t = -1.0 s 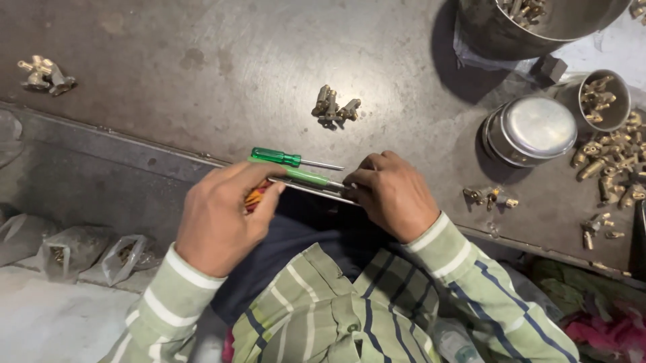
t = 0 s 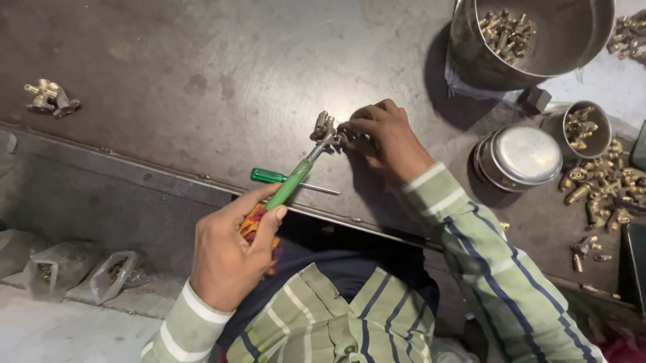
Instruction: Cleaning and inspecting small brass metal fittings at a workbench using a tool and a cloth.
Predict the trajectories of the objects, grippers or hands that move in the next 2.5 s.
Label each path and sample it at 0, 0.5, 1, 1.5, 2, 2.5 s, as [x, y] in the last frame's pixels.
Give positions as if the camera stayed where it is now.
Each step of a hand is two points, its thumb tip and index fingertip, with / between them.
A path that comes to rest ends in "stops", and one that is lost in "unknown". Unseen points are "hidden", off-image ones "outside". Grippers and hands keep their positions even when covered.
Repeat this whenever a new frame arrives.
green-handled metal tool: [296, 178] [323, 186] [338, 199] [376, 190] hidden hidden
orange and red cloth: [256, 226] [196, 242] [280, 277] [343, 269] [357, 189] hidden
small brass valve fitting: [344, 137] [365, 160] [394, 147] [387, 133] stops
left hand: [282, 210]/[278, 189] [300, 216]/[299, 188] [309, 225]/[325, 223] [360, 226]/[365, 204] [325, 206]/[319, 156] [368, 245]/[347, 241]
right hand: [359, 146]/[344, 123] [374, 165]/[366, 151] [399, 153]/[392, 137] [378, 178]/[360, 163] [402, 202]/[376, 231] [362, 249]/[386, 270]

